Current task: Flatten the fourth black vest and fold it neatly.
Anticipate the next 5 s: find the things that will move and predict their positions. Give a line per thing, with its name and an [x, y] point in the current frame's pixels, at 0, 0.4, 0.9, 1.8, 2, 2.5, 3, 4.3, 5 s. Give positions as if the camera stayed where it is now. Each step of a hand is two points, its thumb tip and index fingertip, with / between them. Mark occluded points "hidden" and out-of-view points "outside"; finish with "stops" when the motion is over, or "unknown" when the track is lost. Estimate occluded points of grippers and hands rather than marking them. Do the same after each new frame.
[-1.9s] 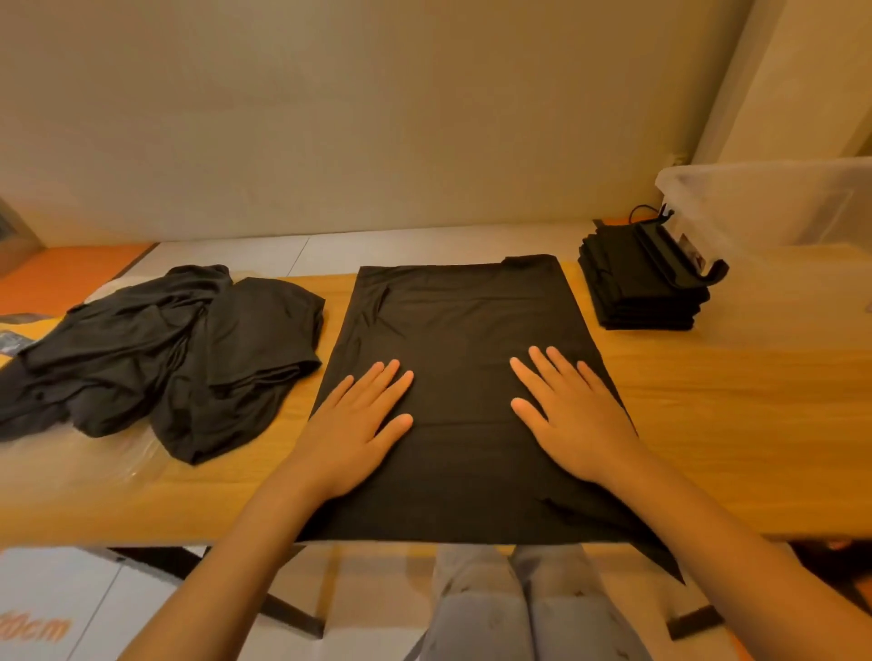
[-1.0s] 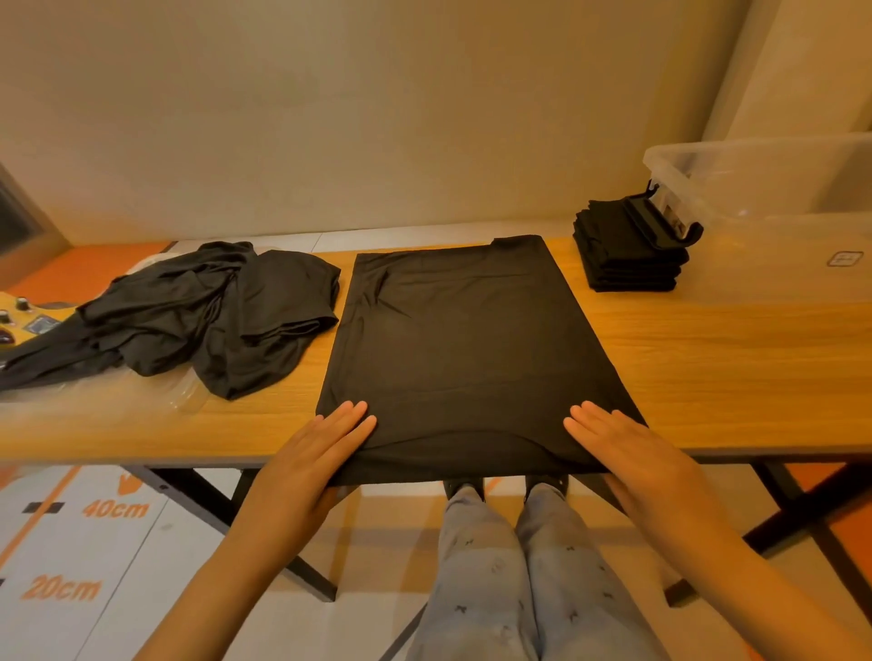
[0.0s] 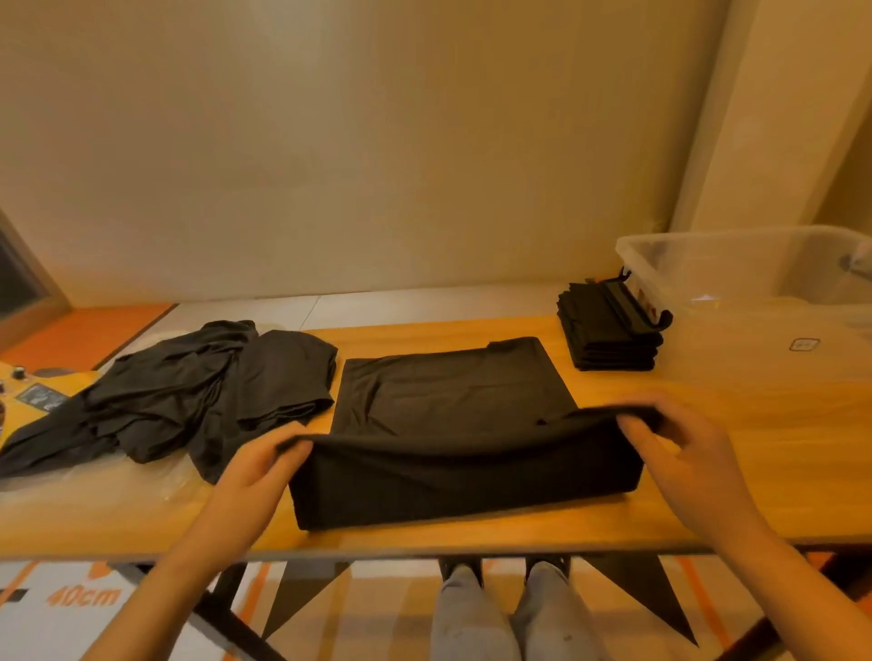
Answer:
black vest: [456, 450] [444, 401] [451, 399] [471, 397] [490, 370] [493, 288] [473, 275] [466, 444] [465, 468]
left hand: [313, 439]/[337, 451] [348, 354]/[348, 362] [374, 329]/[359, 318] [510, 328]/[512, 316] [476, 278]/[476, 270] [416, 132]/[423, 137] [400, 131]/[410, 140] [392, 419]/[394, 375] [370, 413]/[378, 397]
right hand: [611, 420]/[594, 408] [538, 340]/[535, 328] [544, 340]/[545, 316] [568, 365]/[575, 363] [575, 303]/[577, 288] [596, 107]/[590, 110] [534, 117]/[529, 113] [462, 424]/[475, 383] [529, 396]/[524, 378]

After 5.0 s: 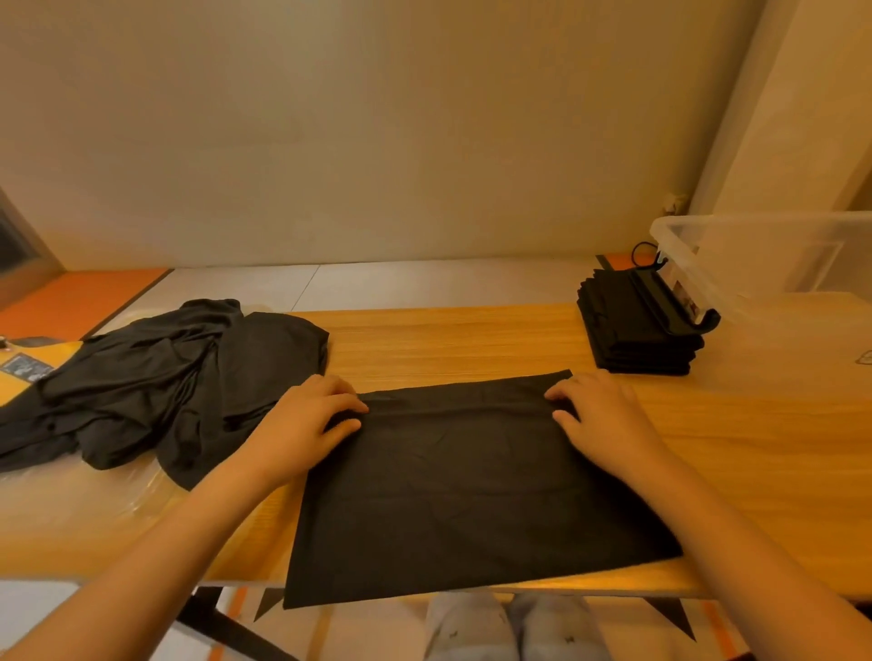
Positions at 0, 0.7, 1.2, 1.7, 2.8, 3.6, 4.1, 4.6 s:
left hand: [364, 419]/[373, 398] [344, 473]/[363, 451] [318, 529]/[345, 509] [375, 465]/[381, 466] [379, 404]/[380, 402] [377, 573]/[392, 475] [331, 553]/[354, 516] [334, 521]/[356, 499]
right hand: [546, 405]/[541, 382] [581, 461]/[559, 435] [599, 486]/[598, 473] [542, 460]/[530, 390] [542, 392]/[552, 393] [555, 468]/[539, 449] [578, 474]/[550, 448] [579, 470]/[553, 446]

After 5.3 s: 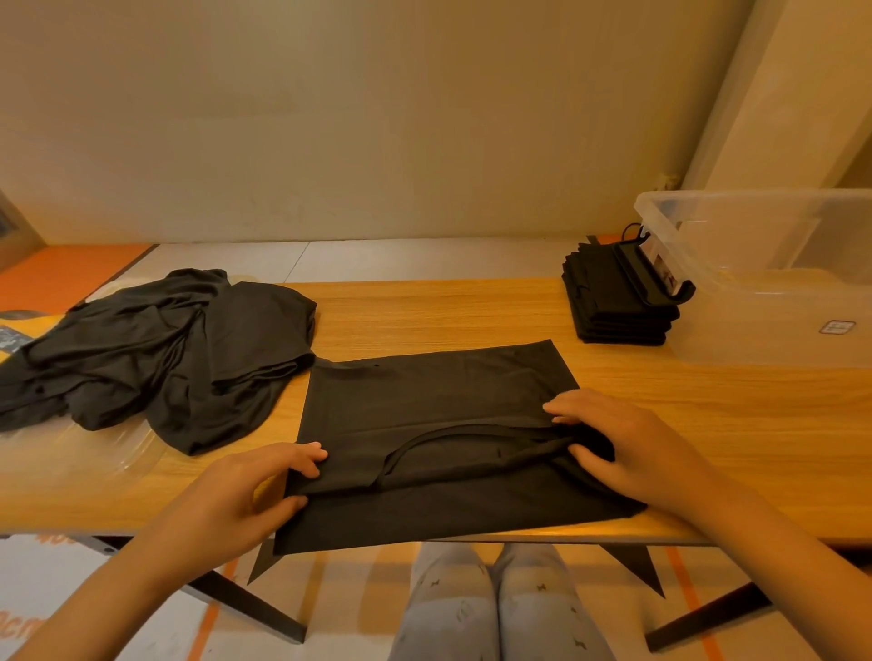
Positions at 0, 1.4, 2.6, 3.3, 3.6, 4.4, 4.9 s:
black vest: [443, 444] [450, 435] [439, 439] [449, 426] [465, 404] [476, 395] [476, 400]
left hand: [300, 504]/[324, 481] [325, 360]/[328, 343] [402, 415]/[395, 363] [421, 400]/[418, 359] [416, 382]/[393, 345] [441, 308]/[430, 282] [456, 324]/[454, 296]
right hand: [565, 453]/[538, 412] [526, 340]/[526, 320] [459, 432]/[490, 382] [442, 390]/[473, 348] [492, 349]/[500, 316] [496, 302]/[505, 279] [457, 321]/[459, 294]

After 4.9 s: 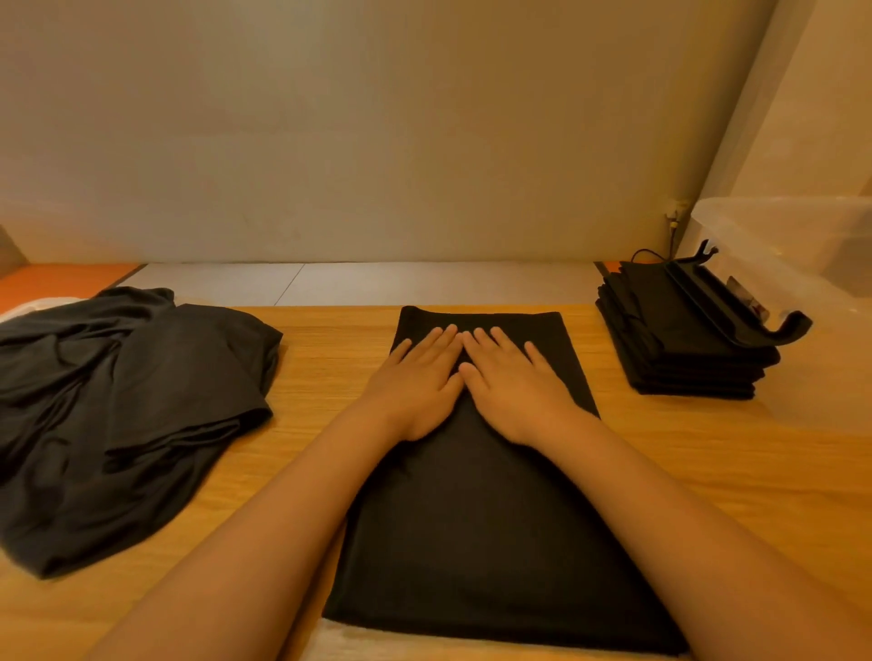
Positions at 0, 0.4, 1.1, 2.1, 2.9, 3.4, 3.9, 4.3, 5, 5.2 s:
black vest: [490, 470] [486, 457] [489, 470] [498, 577] [526, 598] [497, 490] [488, 482] [486, 479] [493, 489] [494, 489]
left hand: [464, 365]/[461, 326] [455, 403]/[448, 344] [467, 603]/[454, 474] outside [379, 492]/[381, 518] [407, 398]/[404, 402] [389, 390]/[371, 387] [471, 442]/[457, 384] [482, 468]/[459, 389] [480, 501]/[442, 424]
right hand: [465, 361]/[467, 325] [501, 374]/[510, 325] [501, 549]/[512, 452] outside [664, 512]/[636, 512] [573, 389]/[577, 385] [582, 379]/[599, 366] [491, 439]/[500, 384] [499, 438]/[512, 372] [493, 486]/[503, 420]

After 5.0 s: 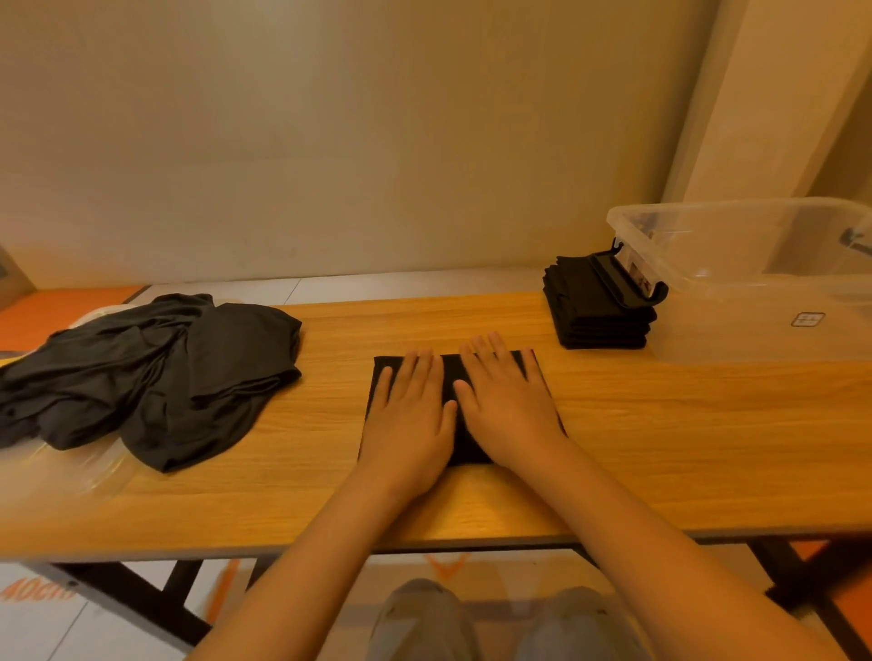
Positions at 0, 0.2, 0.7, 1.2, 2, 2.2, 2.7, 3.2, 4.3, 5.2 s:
black vest: [456, 406] [459, 409] [461, 421] [470, 430] [468, 461] [470, 465] [470, 430] [466, 414] [465, 417] [467, 426]
left hand: [447, 389]/[431, 342] [448, 414]/[423, 370] [429, 390]/[434, 336] [455, 465]/[465, 399] [418, 555]/[446, 486] [408, 566]/[429, 504] [402, 396]/[407, 416] [409, 372]/[411, 378] [460, 390]/[460, 358] [440, 404]/[424, 384]
right hand: [459, 371]/[468, 331] [457, 404]/[465, 366] [467, 423]/[491, 378] [457, 458]/[474, 398] [511, 544]/[472, 476] [542, 557]/[502, 497] [512, 401]/[507, 395] [512, 372]/[522, 373] [465, 389]/[463, 357] [474, 448]/[485, 419]

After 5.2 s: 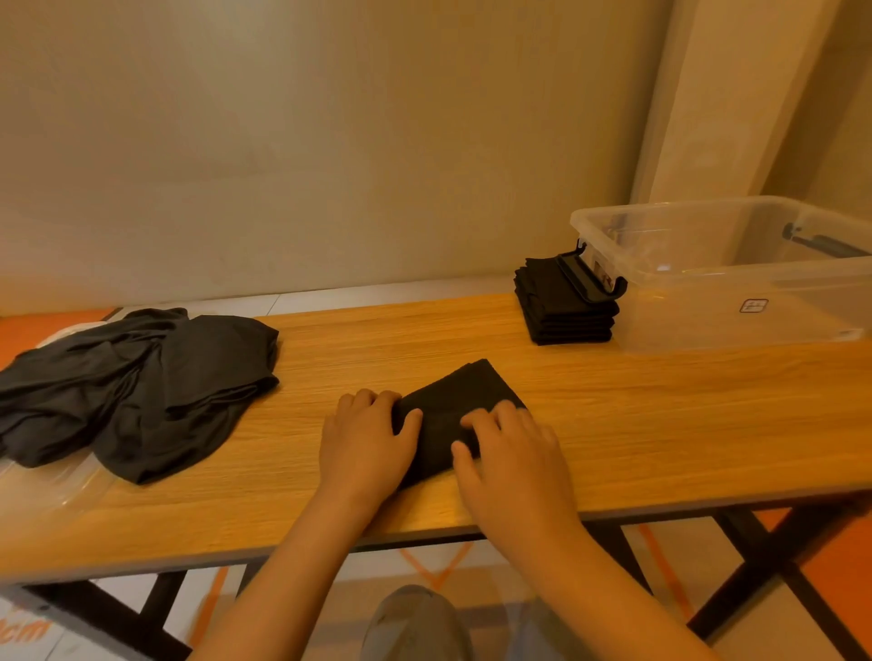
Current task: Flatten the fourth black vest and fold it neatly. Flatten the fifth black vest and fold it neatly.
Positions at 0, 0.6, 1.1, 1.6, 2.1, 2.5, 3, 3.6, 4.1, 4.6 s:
black vest: [443, 420] [437, 415] [445, 421] [450, 408] [480, 344] [485, 309] [493, 298] [497, 301] [491, 298] [473, 308]
left hand: [416, 400]/[401, 383] [393, 415]/[396, 397] [417, 449]/[409, 437] [440, 404]/[448, 373] [467, 339]/[471, 321] [465, 312]/[463, 292] [472, 305]/[473, 284] [470, 304]/[474, 284] [428, 313]/[424, 290] [232, 370]/[215, 319]
right hand: [449, 439]/[459, 411] [427, 445]/[427, 397] [459, 429]/[482, 384] [412, 445]/[438, 459] [453, 383]/[455, 344] [452, 335]/[472, 305] [466, 330]/[482, 299] [465, 326]/[482, 298] [454, 332]/[467, 301] [260, 375]/[266, 325]

